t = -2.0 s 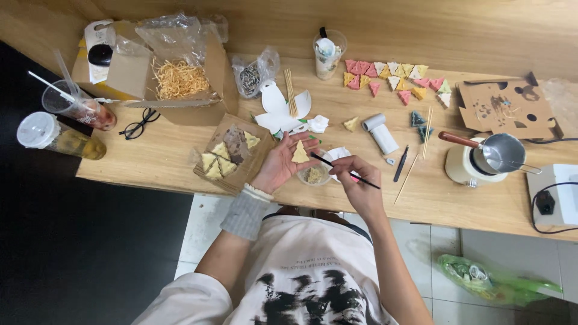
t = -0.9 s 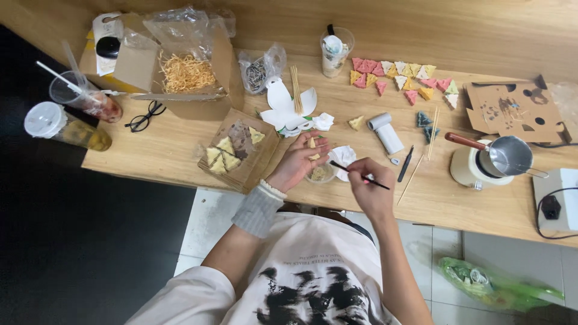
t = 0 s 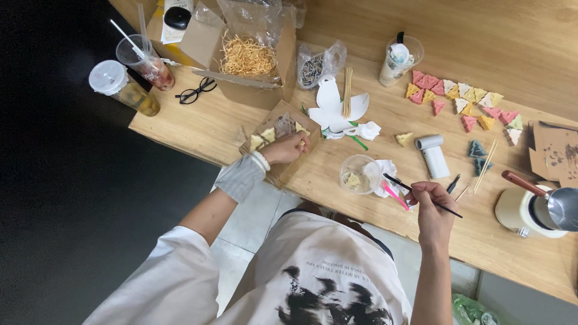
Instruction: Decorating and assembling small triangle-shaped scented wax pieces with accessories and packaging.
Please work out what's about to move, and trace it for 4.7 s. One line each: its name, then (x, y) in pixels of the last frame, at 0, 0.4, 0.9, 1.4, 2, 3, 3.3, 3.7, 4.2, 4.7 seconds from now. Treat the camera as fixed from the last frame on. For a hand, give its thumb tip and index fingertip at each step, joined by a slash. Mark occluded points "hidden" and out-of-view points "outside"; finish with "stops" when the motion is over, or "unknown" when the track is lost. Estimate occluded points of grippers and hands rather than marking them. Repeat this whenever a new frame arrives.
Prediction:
pale yellow tree-shaped wax piece: (268, 135) (268, 135) (268, 135) (268, 135) hidden (270, 134) (275, 128) (284, 116) (374, 176) (382, 182)
thin black brush: (423, 195) (423, 196) (424, 194) (353, 181) (428, 172) (455, 231) (451, 229) (455, 228) (460, 227) (460, 227)
left hand: (302, 147)/(306, 145) (295, 142)/(304, 137) (290, 141)/(303, 130) (333, 146)/(356, 146) (289, 148)/(288, 130) (277, 145)/(270, 130) (273, 139)/(265, 130) (278, 114)/(279, 103) (361, 166)/(369, 158) (367, 183)/(376, 178)
right hand: (417, 188)/(413, 186) (418, 189)/(414, 187) (418, 187)/(414, 186) (337, 193)/(344, 168) (420, 163)/(417, 154) (452, 221)/(456, 233) (451, 219)/(457, 231) (460, 200)/(465, 203) (383, 181)/(392, 164) (450, 186)/(441, 195)

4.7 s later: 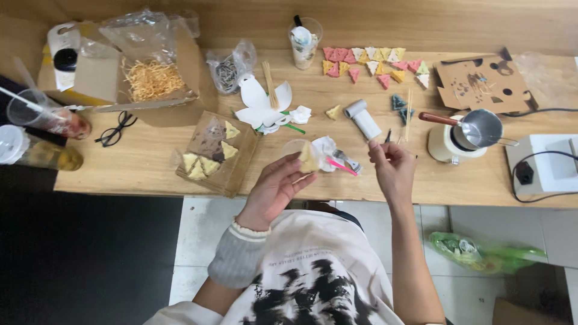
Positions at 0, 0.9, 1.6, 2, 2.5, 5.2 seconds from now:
pale yellow tree-shaped wax piece: (308, 159) (282, 155) (280, 156) (288, 161) (293, 167) (300, 118)
left hand: (294, 165)/(303, 157) (272, 159)/(274, 156) (267, 159)/(270, 153) (277, 162)/(277, 157) (284, 169)/(286, 165) (288, 113)/(303, 100)
right hand: (373, 142)/(370, 153) (274, 209)/(254, 203) (269, 175)/(262, 173) (275, 272)/(262, 263) (353, 222)/(342, 221) (488, 210)/(487, 213)

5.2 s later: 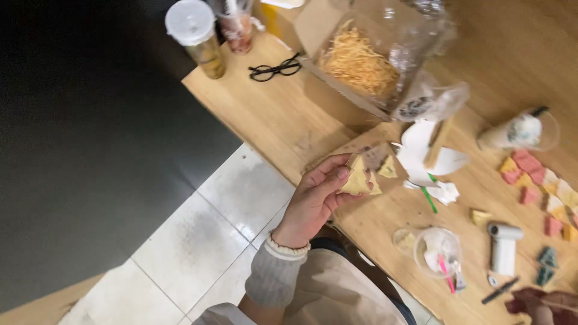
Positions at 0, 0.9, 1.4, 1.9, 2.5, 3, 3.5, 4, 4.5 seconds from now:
pale yellow tree-shaped wax piece: (357, 178) (310, 196) (316, 197) stops
long wooden skewer: hidden (389, 239) (380, 236) (376, 237) (371, 237) (372, 232) (377, 231) (372, 235) (370, 237)
left hand: (344, 170)/(357, 159) (313, 183)/(329, 176) (320, 184)/(336, 176) (321, 180)/(337, 175) (322, 179)/(337, 173) (321, 175)/(337, 171) (325, 181)/(340, 172) (323, 181)/(339, 171) (320, 180)/(335, 167)
right hand: (529, 285)/(527, 289) (347, 204)/(349, 204) (344, 201)/(345, 202) (340, 201)/(340, 203) (339, 199)/(341, 201) (341, 197)/(342, 200) (341, 200)/(340, 203) (338, 204)/(336, 205) (332, 204)/(334, 207)

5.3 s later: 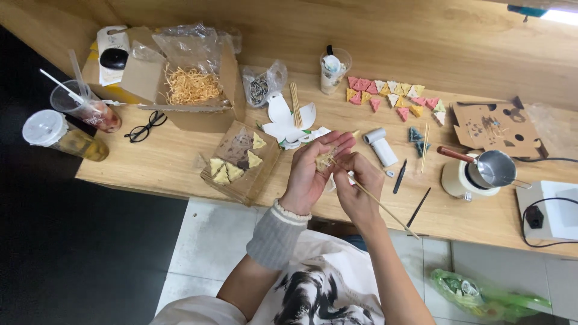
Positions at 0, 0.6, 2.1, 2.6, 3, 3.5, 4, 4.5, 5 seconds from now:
pale yellow tree-shaped wax piece: (324, 162) (335, 175) (333, 177) (330, 174) (329, 179) (330, 178) (334, 179) stops
long wooden skewer: (377, 200) (397, 204) (395, 201) (400, 197) (397, 199) (405, 204) (398, 212) (399, 212) (402, 209)
left hand: (325, 146)/(338, 133) (337, 161)/(348, 146) (334, 163)/(345, 148) (333, 161)/(344, 147) (331, 162)/(342, 148) (332, 164)/(343, 150) (335, 166)/(346, 150) stops
right hand: (341, 165)/(344, 168) (358, 178)/(359, 176) (355, 179)/(357, 176) (359, 179)/(358, 176) (358, 181)/(356, 176) (363, 183)/(362, 183) (359, 186)/(358, 187) stops

